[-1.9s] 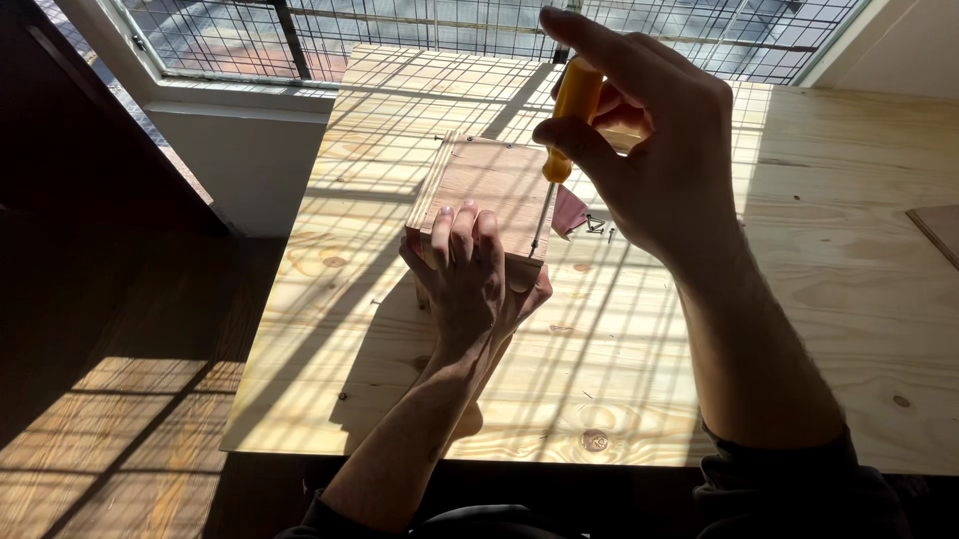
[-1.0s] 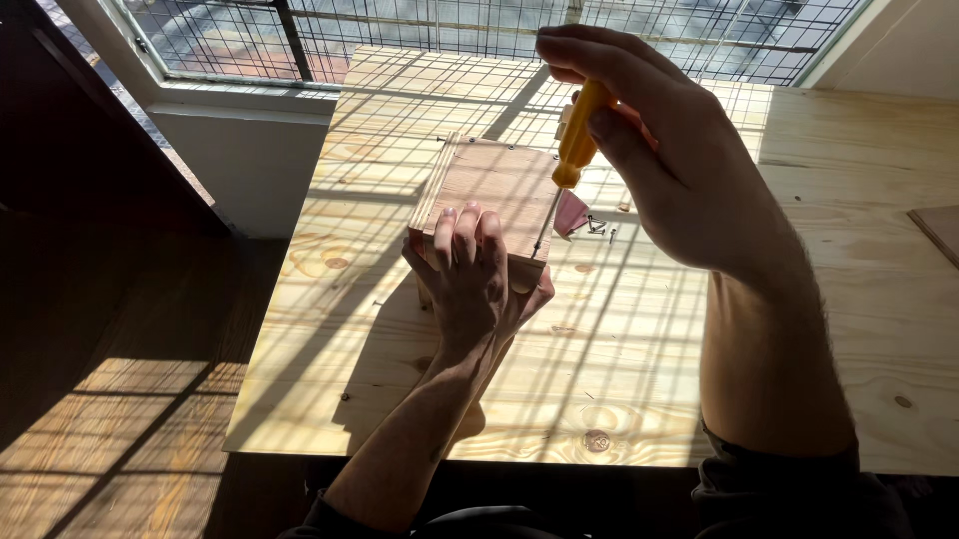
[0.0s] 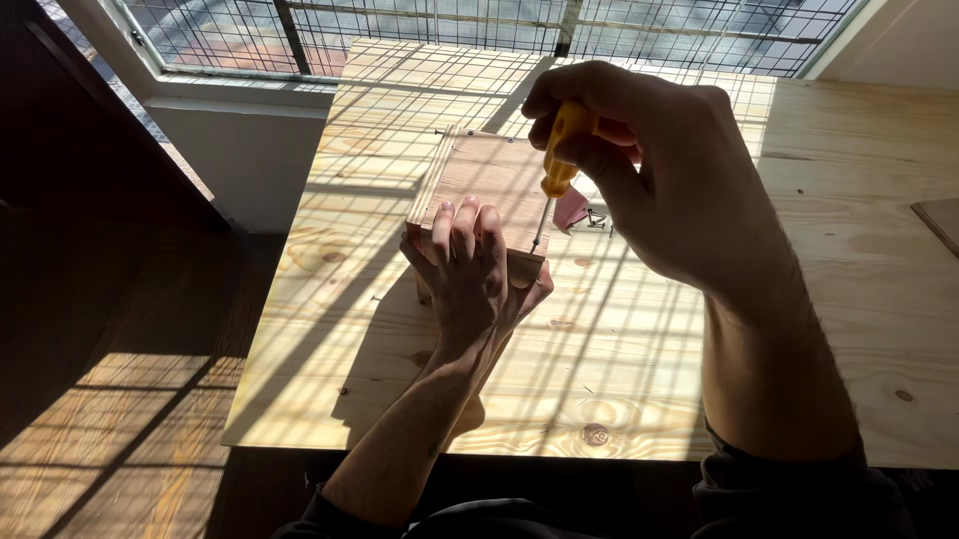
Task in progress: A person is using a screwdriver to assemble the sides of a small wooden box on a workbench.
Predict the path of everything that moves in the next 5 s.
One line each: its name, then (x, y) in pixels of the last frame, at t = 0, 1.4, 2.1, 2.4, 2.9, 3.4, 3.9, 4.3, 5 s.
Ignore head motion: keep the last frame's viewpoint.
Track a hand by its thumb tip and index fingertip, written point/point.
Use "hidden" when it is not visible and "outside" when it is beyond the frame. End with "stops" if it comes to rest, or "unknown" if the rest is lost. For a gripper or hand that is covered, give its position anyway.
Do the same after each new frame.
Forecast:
yellow-handled screwdriver: (559, 174) (567, 163) (568, 188) (569, 200) (565, 208) (574, 210) (582, 212) (589, 213) (598, 200)
small wooden box: (482, 211) (441, 224) (467, 219) (496, 251) (478, 230) (483, 225) (486, 225) (510, 248) (507, 247)
small dark screw: (533, 247) hidden hidden (540, 250) (542, 253) (550, 252) (559, 252) stops
left hand: (544, 263)/(489, 214) (631, 111)/(654, 93) (656, 92)/(601, 150) (653, 81)/(616, 142) (629, 73)/(582, 148) (673, 67)/(638, 132) (710, 61)/(667, 136) (697, 84)/(632, 163) (712, 63)/(643, 140)
right hand: (566, 145)/(533, 111) (577, 233)/(602, 211) (553, 272)/(555, 305) (548, 262)/(521, 276) (550, 262)/(527, 281) (563, 259)/(559, 297) (562, 264)/(557, 295) (562, 256)/(533, 273) (563, 256)/(539, 280)

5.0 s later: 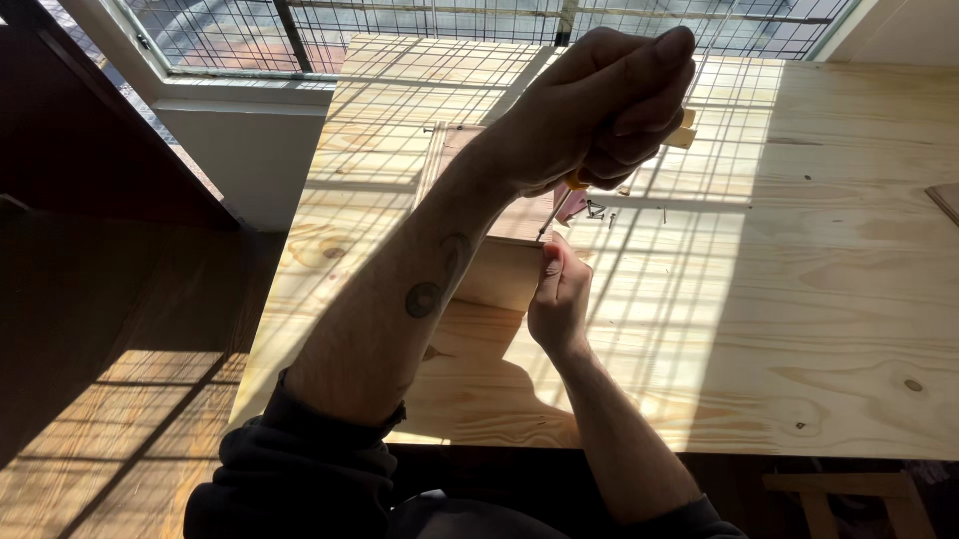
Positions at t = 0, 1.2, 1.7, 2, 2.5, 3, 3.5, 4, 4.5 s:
yellow-handled screwdriver: (572, 183) (566, 213) (567, 195) (567, 185) (561, 197) (556, 201) (551, 206) (546, 210) (574, 193)
small wooden box: (494, 235) (503, 242) (478, 216) (482, 221) (498, 230) (476, 214) stops
left hand: (677, 36)/(618, 120) (679, 106)/(596, 187) (651, 50)/(611, 135) (665, 25)/(633, 102) (640, 54)/(565, 135) (682, 77)/(614, 159) (668, 74)/(658, 133) (647, 24)/(627, 113) (676, 71)/(622, 156)

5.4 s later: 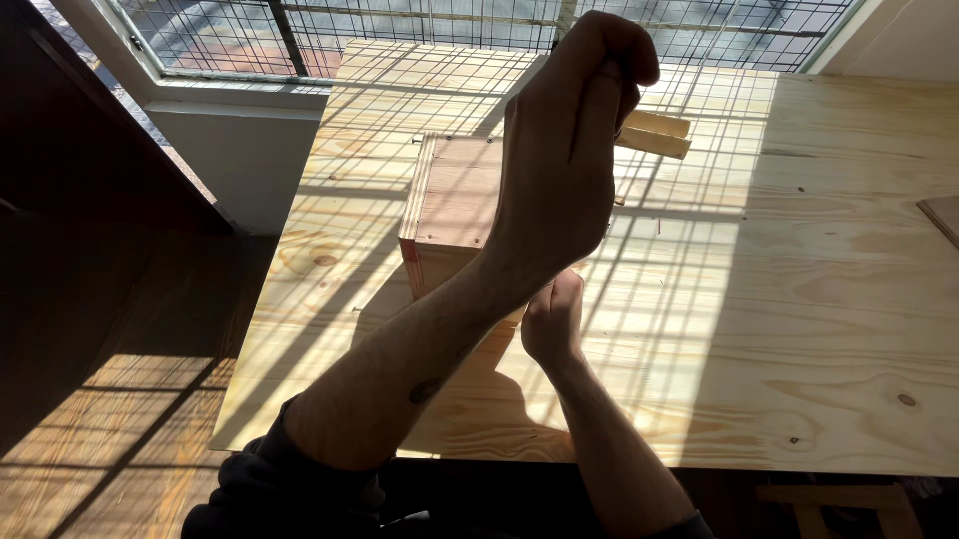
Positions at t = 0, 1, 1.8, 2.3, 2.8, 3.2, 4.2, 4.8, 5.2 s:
yellow-handled screwdriver: hidden (575, 205) hidden hidden (548, 215) hidden hidden (565, 227) hidden
small wooden box: (470, 226) (489, 247) (469, 231) (470, 227) (487, 246) (468, 228) (466, 229) (492, 253) (468, 232)
left hand: (608, 74)/(647, 89) (682, 85)/(622, 154) (677, 57)/(642, 124) (724, 90)/(674, 164) (643, 86)/(570, 156) (625, 89)/(582, 156) (751, 167)/(667, 208) (695, 135)/(599, 183) (609, 57)/(572, 136)
right hand: (546, 268)/(552, 300) (549, 257)/(532, 286) (549, 260)/(549, 299) (551, 257)/(522, 269) (550, 260)/(523, 278) (551, 258)/(532, 285) (549, 257)/(519, 272) (548, 259)/(530, 288) (550, 258)/(538, 288)

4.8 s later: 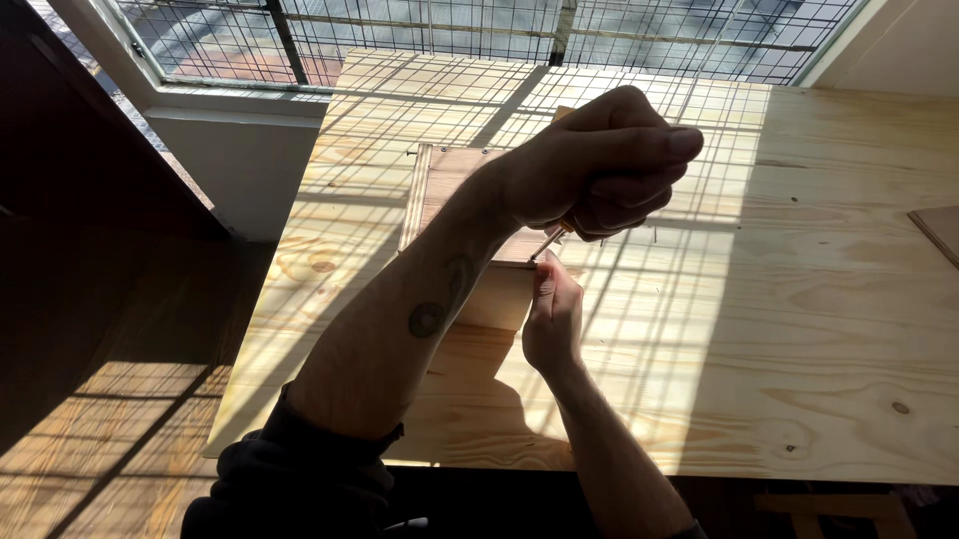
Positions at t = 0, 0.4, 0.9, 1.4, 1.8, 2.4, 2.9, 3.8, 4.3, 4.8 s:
small wooden box: (490, 255) (466, 233) (468, 234) (466, 229) (494, 256) (494, 256) (468, 236) (496, 254) (469, 237) (467, 239)
left hand: (696, 136)/(600, 184) (610, 58)/(572, 137) (660, 115)/(639, 166) (692, 84)/(649, 164) (673, 97)/(604, 157) (649, 111)/(582, 175) (638, 88)/(614, 158) (679, 100)/(603, 164) (675, 107)/(607, 166) (626, 107)/(636, 184)
right hand: (546, 260)/(528, 290) (548, 259)/(536, 289) (550, 269)/(545, 304) (548, 260)/(539, 292) (549, 258)/(522, 280) (551, 264)/(528, 288) (550, 263)/(529, 290) (548, 263)/(516, 274) (548, 265)/(522, 285) (551, 273)/(527, 295)

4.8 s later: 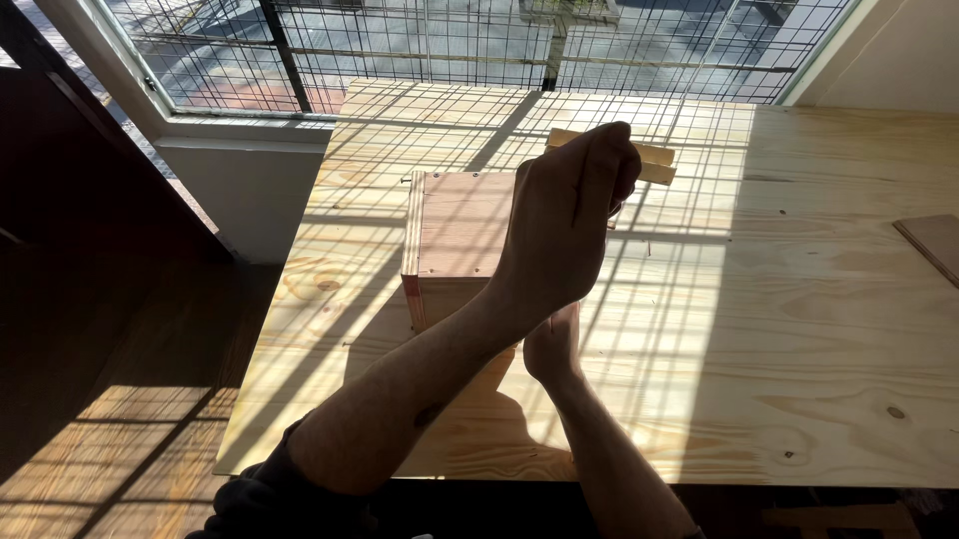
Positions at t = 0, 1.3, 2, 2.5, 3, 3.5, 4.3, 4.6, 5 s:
yellow-handled screwdriver: hidden (311, 224) (327, 271) (333, 273) (334, 273) (334, 273) (311, 235) (386, 224) (595, 160)
small dark screw: hidden hidden (602, 242) (582, 220) (466, 259) stops
left hand: (613, 129)/(625, 198) (270, 194)/(239, 181) (291, 235)/(295, 222) (297, 233)/(304, 222) (302, 231)/(309, 220) (303, 232)/(311, 220) (312, 223)/(240, 193) (413, 219)/(375, 214) (468, 237)/(447, 201)
right hand: (551, 287)/(529, 309) (605, 236)/(606, 233) (609, 250)/(608, 245) (590, 222)/(589, 218) (469, 254)/(468, 247) (476, 253)/(472, 250) (500, 250)/(518, 201) (459, 288)/(468, 183) (592, 160)/(619, 115)

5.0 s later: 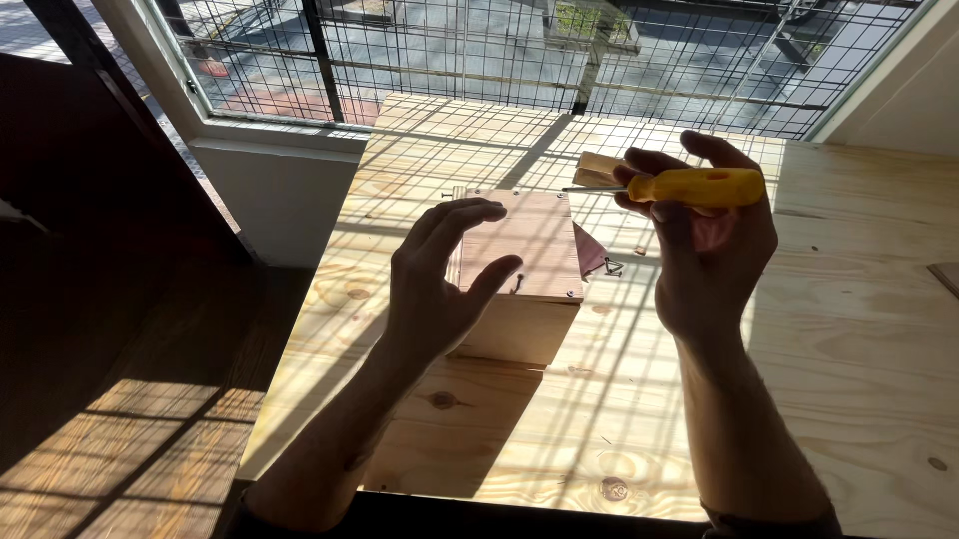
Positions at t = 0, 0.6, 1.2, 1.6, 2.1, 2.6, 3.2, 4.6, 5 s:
yellow-handled screwdriver: (659, 187) (569, 191) (547, 196) (545, 191) (537, 205) (547, 201) (543, 194) (537, 204) (536, 201)
left hand: (518, 255)/(500, 219) (534, 282)/(515, 291) (534, 282)/(518, 288) (540, 292)/(517, 274) (531, 283)/(528, 285) (530, 283)/(526, 283) (541, 307)/(518, 272) (538, 311)/(512, 254) (540, 311)/(512, 255)
right hand: (659, 187)/(687, 145) (563, 187)/(568, 130) (529, 204)/(544, 115) (529, 163)/(523, 92) (496, 179)/(503, 115) (520, 150)/(512, 105) (567, 155)/(520, 78) (514, 154)/(518, 127) (509, 176)/(539, 119)

